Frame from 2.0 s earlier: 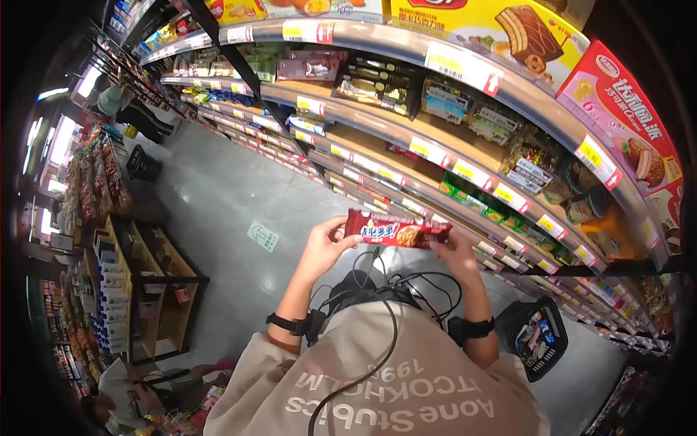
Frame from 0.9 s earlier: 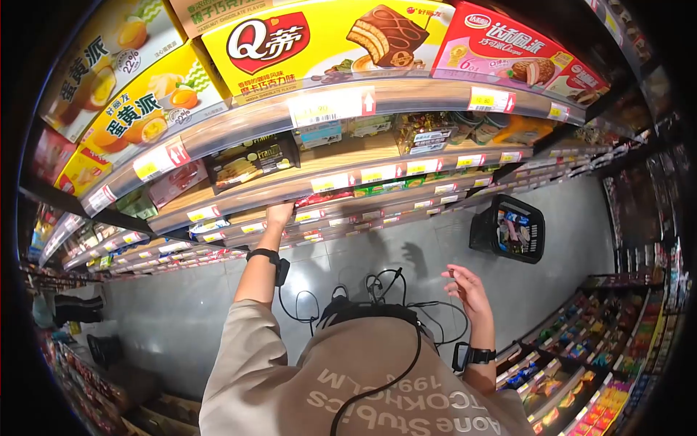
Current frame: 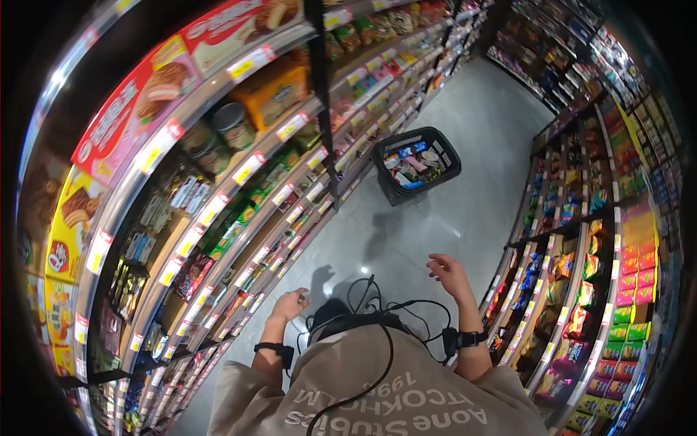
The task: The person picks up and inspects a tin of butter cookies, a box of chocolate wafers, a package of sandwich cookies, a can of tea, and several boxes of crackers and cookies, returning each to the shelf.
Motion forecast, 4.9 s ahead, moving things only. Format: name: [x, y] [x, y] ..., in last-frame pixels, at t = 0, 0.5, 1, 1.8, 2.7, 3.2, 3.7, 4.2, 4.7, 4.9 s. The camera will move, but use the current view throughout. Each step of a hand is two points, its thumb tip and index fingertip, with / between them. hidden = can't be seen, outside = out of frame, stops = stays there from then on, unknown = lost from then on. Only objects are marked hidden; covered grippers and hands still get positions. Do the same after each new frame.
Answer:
Danisa butter cookies box: [429, 156] [429, 156] [429, 156] [429, 156] [441, 143] [419, 145] [406, 261] [388, 315] [299, 368] [283, 373]
left hand: [309, 302]/[306, 293] [337, 267]/[335, 266] [376, 184]/[374, 186] [391, 195]/[386, 199] [428, 169]/[421, 170] [430, 226]/[416, 228] [445, 334]/[428, 336] [414, 347]/[375, 346] [322, 390]/[300, 389] [300, 395]/[280, 391]
right hand: [431, 265]/[429, 258] [480, 251]/[476, 250] [508, 233]/[503, 232] [443, 148]/[442, 152] [445, 144]/[451, 148] [428, 146]/[433, 148] [417, 237]/[411, 233] [363, 298]/[356, 299] [287, 350]/[274, 350] [272, 355]/[261, 354]

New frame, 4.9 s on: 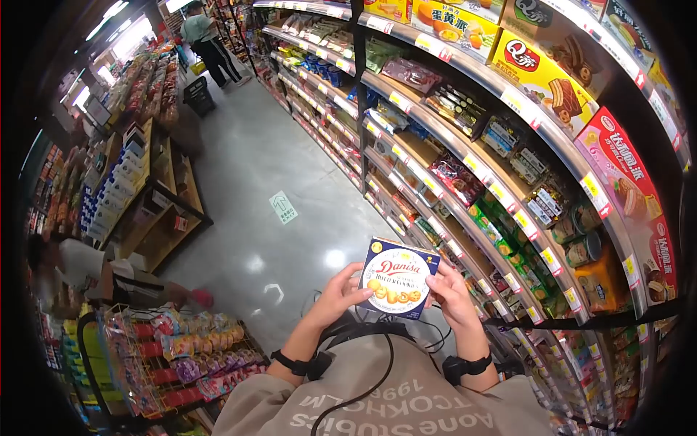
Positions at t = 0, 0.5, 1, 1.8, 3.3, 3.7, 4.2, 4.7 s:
Danisa butter cookies box: [397, 279] [385, 217] [334, 145] [328, 91] [295, 73] [302, 70] [289, 74] [284, 74]
left hand: [372, 291]/[373, 267] [359, 218]/[367, 203] [299, 141]/[313, 123] [260, 117]/[274, 115] [293, 88]/[285, 64] [295, 79]/[292, 60] [282, 82]/[284, 67] [271, 71]/[288, 71]
right hand: [428, 278]/[421, 261] [413, 219]/[412, 211] [313, 174]/[325, 168] [307, 107]/[309, 112] [286, 86]/[293, 80] [292, 87]/[300, 81] [281, 89]/[290, 81] [286, 93]/[295, 80]

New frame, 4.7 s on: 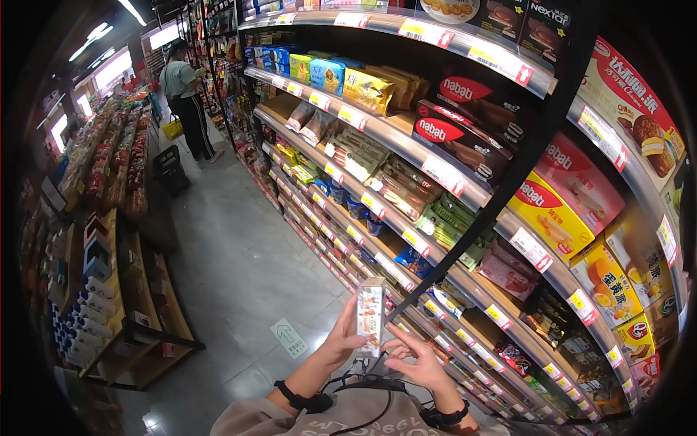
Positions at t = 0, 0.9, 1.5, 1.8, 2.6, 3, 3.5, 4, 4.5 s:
Danisa butter cookies box: [370, 317] [363, 312] [359, 322] [355, 321] [357, 316] [401, 339] [399, 304] [395, 193] [384, 74]
left hand: [366, 339]/[364, 293] [326, 333]/[366, 294] [322, 344]/[366, 297] [315, 342]/[359, 296] [336, 354]/[354, 298] [395, 379]/[398, 317] [394, 339]/[381, 282] unknown
right hand: [387, 362]/[391, 326] [397, 351]/[396, 325] [394, 357]/[393, 332] [395, 357]/[394, 333] [403, 365]/[401, 339] [405, 377]/[410, 356] [400, 326]/[405, 309] unknown

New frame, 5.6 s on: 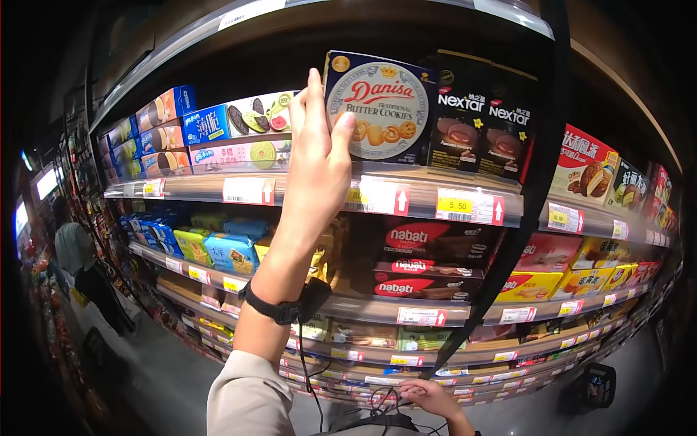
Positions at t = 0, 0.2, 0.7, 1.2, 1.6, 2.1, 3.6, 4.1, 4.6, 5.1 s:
Danisa butter cookies box: [376, 110] [374, 116] [386, 120] [390, 120] [393, 120] [391, 119] [382, 119] stops
left hand: [352, 116]/[321, 73] [357, 120]/[329, 67] [370, 132]/[358, 68] [362, 146]/[369, 83] [354, 159]/[359, 67] [350, 148]/[371, 69] [422, 119]/[377, 108] [424, 115]/[374, 103] [434, 90]/[409, 42] [398, 424]/[398, 369]
right hand: [404, 395]/[401, 386] [405, 393]/[401, 385] [409, 394]/[404, 388] [415, 396]/[409, 390] [413, 397]/[407, 392] [414, 397]/[408, 392] [432, 397]/[427, 391] [429, 396]/[423, 391] [442, 397]/[436, 392] [488, 406]/[483, 403]

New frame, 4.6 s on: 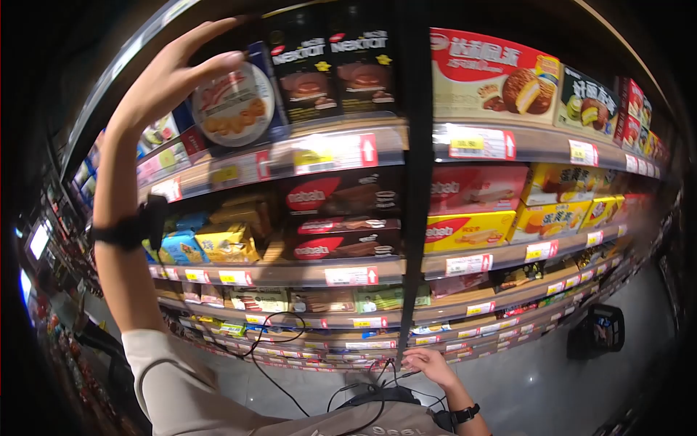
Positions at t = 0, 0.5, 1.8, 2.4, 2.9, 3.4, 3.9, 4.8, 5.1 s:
brown Nabati chocolate wafer box: hidden hidden hidden hidden hidden [589, 337] [589, 337] [617, 321] [633, 319]
left hand: [235, 63]/[232, 25] [280, 387]/[278, 331] [447, 425]/[444, 426] [519, 398]/[516, 398] [593, 341]/[589, 341] [518, 378]/[511, 380] [574, 355]/[569, 357] [605, 339]/[603, 338] [637, 326]/[637, 312]
right hand: [410, 359]/[404, 354] [468, 365]/[463, 361] outside outside outside [622, 372]/[620, 373] [601, 328]/[599, 329] [623, 323]/[624, 321] [644, 316]/[641, 317]

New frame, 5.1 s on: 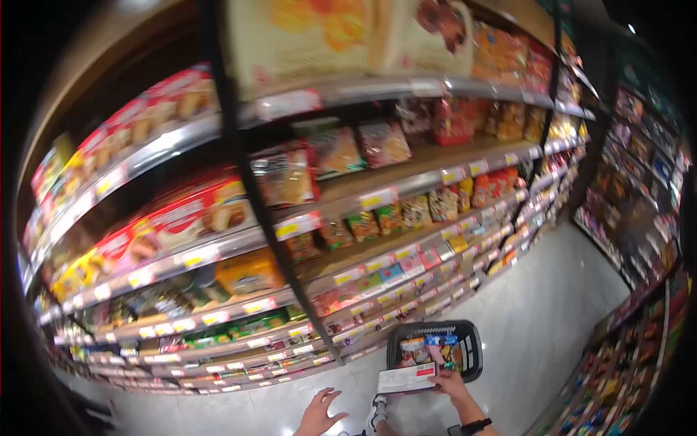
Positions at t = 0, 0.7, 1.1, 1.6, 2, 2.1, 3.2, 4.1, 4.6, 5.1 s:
brown Nabati chocolate wafer box: [407, 378] outside [366, 435] [375, 432] outside outside outside [140, 411] [114, 403] hidden
left hand: [346, 415]/[339, 392] outside outside outside outside outside unknown
right hand: [428, 380]/[430, 377] [395, 410]/[370, 410] [409, 373]/[363, 377] [445, 401]/[398, 354] [374, 430]/[355, 374] outside/[336, 384] outside [129, 391]/[131, 387] [102, 384]/[104, 382] unknown

